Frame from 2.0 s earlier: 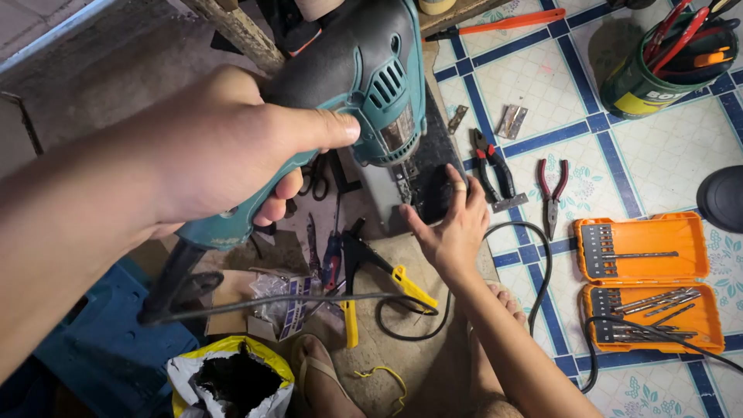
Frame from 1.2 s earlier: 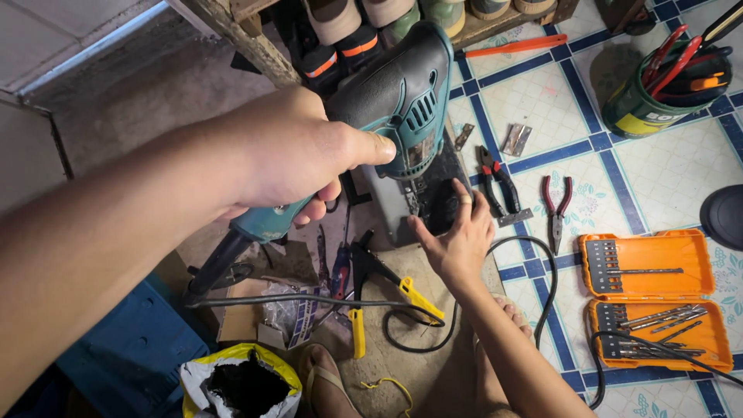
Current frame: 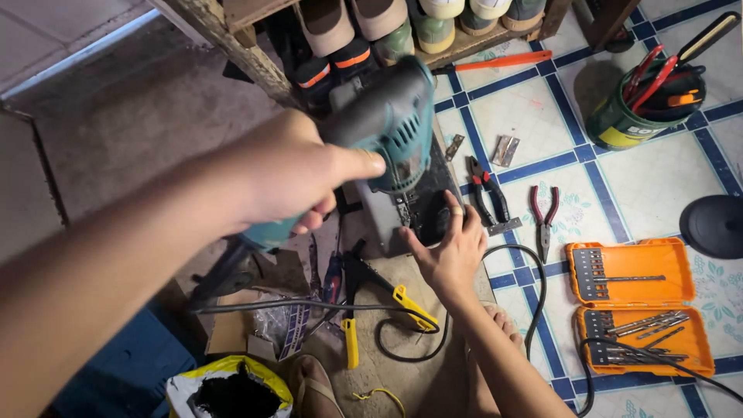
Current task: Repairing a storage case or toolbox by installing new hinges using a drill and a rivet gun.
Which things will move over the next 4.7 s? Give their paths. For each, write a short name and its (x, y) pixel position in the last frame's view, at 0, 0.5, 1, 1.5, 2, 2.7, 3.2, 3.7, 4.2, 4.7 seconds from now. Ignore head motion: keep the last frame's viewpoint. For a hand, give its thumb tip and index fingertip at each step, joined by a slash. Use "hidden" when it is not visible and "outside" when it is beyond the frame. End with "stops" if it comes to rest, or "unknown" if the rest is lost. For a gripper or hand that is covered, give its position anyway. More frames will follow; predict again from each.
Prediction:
teal corded electric drill: (369, 145) (358, 140) (337, 131) (509, 207) (667, 256) (670, 178) (669, 167) (672, 156) (682, 153) (682, 153)
rivet gun with yellow handles: (369, 290) (369, 290) (369, 290) (369, 290) (369, 290) (369, 290) (369, 290) (369, 290) (369, 290) (342, 270)
left hand: (379, 167)/(344, 191) (363, 170)/(327, 196) (339, 165)/(302, 191) (459, 313)/(417, 262) (615, 309)/(607, 268) (652, 239)/(644, 177) (646, 211)/(654, 163) (662, 210)/(661, 149) (560, 245)/(555, 242) (393, 306)/(378, 294)
right hand: (402, 233)/(451, 192) (408, 236)/(457, 196) (407, 234)/(455, 194) (594, 233)/(559, 220) (729, 282)/(691, 259) (726, 193)/(686, 179) (729, 177)/(698, 170) (731, 154)/(703, 153) (602, 209)/(606, 198) (425, 293)/(424, 272)

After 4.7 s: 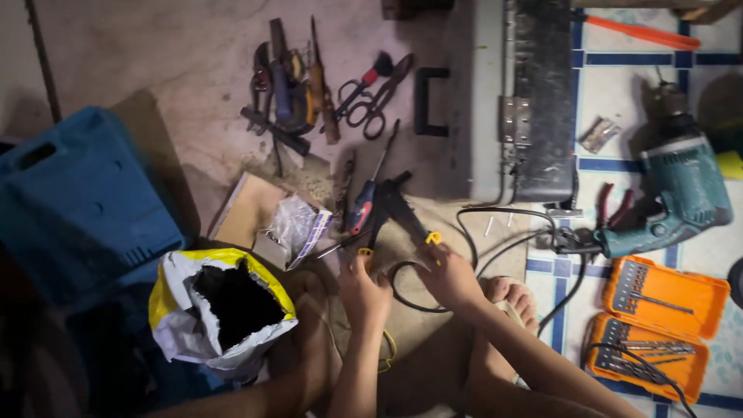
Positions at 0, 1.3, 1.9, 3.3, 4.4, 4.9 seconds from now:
rivet gun with yellow handles: (392, 226) (289, 225) (361, 268) (286, 262) (378, 306) (395, 313)
small silver blind rivet: hidden hidden hidden hidden (392, 362) (469, 374)
left hand: (379, 274)/(367, 258) (277, 244)/(276, 241) (314, 258)/(319, 274) (242, 242)/(249, 261) (338, 413)/(333, 393) outside
right hand: (419, 269)/(421, 249) (350, 172)/(354, 165) (335, 233)/(340, 225) (262, 227)/(259, 225) (438, 383)/(430, 347) (493, 380)/(492, 354)

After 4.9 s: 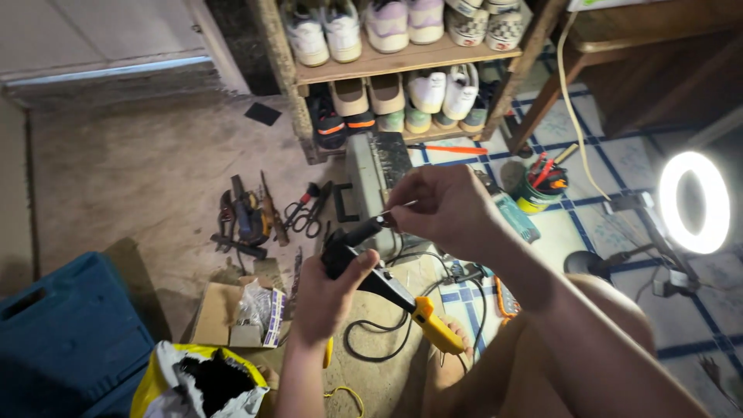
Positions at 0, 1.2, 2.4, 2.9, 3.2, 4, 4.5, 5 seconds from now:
rivet gun with yellow handles: (374, 284) (397, 278) (401, 271) (398, 279) (397, 282) (392, 288) (383, 284) (373, 254)
ring light on a stand: (693, 203) (693, 203) (666, 190) (696, 219) (694, 228) (573, 237) stops
small silver blind rivet: (385, 216) (407, 214) (404, 209) (398, 222) (398, 223) (400, 237) (402, 245) (388, 217)
left hand: (371, 255)/(357, 284) (393, 254)/(380, 276) (395, 252)/(389, 268) (392, 257)/(381, 283) (389, 261)/(379, 287) (390, 270)/(383, 287) (389, 274)/(389, 280) (378, 244)/(377, 249)
right hand: (395, 213)/(392, 203) (414, 208)/(405, 202) (659, 185)/(721, 182) (702, 222)/(701, 242) (681, 243)/(712, 242) (505, 295)/(505, 279) (405, 236)/(399, 241) (398, 220)/(388, 217)

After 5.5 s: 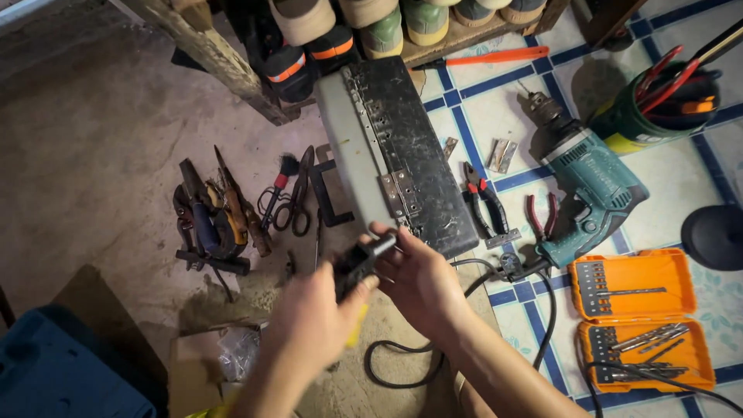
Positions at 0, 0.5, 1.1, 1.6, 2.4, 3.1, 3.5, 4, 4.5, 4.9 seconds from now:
rivet gun with yellow handles: (354, 276) (335, 260) (375, 170) (373, 200) (373, 207) (349, 174) (310, 153) (315, 143) (318, 161) (307, 193)
small silver blind rivet: (396, 233) (399, 236) (420, 170) (426, 172) (416, 167) (421, 140) hidden hidden hidden hidden
left hand: (370, 282)/(351, 295) (373, 265)/(336, 267) (393, 189)/(355, 184) (406, 194)/(372, 189) (396, 199)/(381, 184) (400, 157)/(379, 131) (391, 159)/(378, 143) (388, 168)/(380, 153) (388, 180)/(373, 161) (391, 183)/(381, 174)
right hand: (404, 230)/(374, 230) (416, 227)/(411, 226) (429, 180)/(422, 165) (431, 179)/(428, 169) (423, 172)/(423, 161) (428, 150)/(427, 138) (426, 163)/(423, 152) (420, 169)/(418, 151) (417, 176)/(419, 161) (450, 196)/(447, 191)

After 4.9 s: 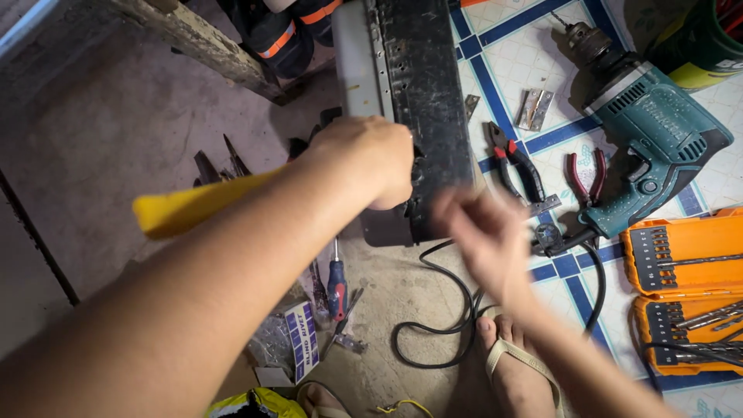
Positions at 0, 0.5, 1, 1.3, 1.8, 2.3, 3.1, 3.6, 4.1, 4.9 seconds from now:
rivet gun with yellow handles: (279, 183) (378, 268) (378, 291) (383, 304) (382, 297) (375, 292) (358, 312) (349, 315) (357, 306) (363, 309)
left hand: (376, 188)/(371, 173) (402, 216)/(390, 228) (356, 301)/(341, 267) outside/(410, 408) (405, 378)/(407, 367) (396, 384)/(385, 353) (384, 371)/(393, 310) (376, 355)/(379, 317) (379, 350)/(387, 316) (397, 324)/(388, 301)
right hand: (440, 216)/(441, 208) (387, 299)/(388, 252) (361, 350)/(395, 263) (368, 348)/(393, 272) (382, 339)/(383, 297) (389, 314)/(384, 324) (357, 335)/(368, 319) (351, 316)/(365, 331) (402, 294)/(376, 319) (421, 294)/(375, 306)

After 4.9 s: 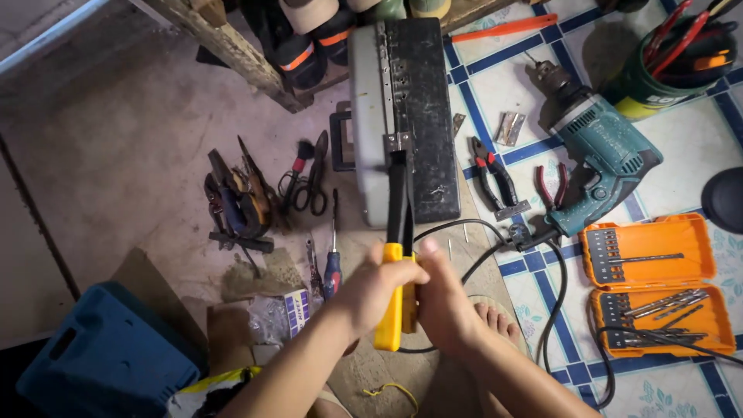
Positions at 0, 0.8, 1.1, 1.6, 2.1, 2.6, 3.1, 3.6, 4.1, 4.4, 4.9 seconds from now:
rivet gun with yellow handles: (398, 238) (412, 228) (419, 235) (395, 233) (375, 255) (379, 302) stops
black toolbox with gray lid: (403, 122) (403, 122) (403, 122) (403, 122) (403, 122) (403, 122) (431, 113) (378, 112) (392, 124) (406, 128) (476, 123)
left hand: (419, 266)/(406, 254) (421, 269)/(420, 243) (416, 275)/(418, 261) (382, 291)/(386, 273) (368, 313)/(363, 293) (362, 256)/(344, 245) (368, 148)/(349, 136) (360, 128)/(361, 132) (493, 111)/(473, 152) (559, 146)/(541, 175) (377, 163)/(355, 144)
right hand: (434, 246)/(390, 266) (410, 253)/(412, 242) (404, 261)/(410, 241) (418, 269)/(414, 255) (412, 282)/(418, 279) (409, 317)/(411, 306) (495, 221)/(513, 214) (501, 172)/(521, 150) (530, 169)/(505, 171) (553, 142)/(540, 128) (588, 116)/(585, 107)

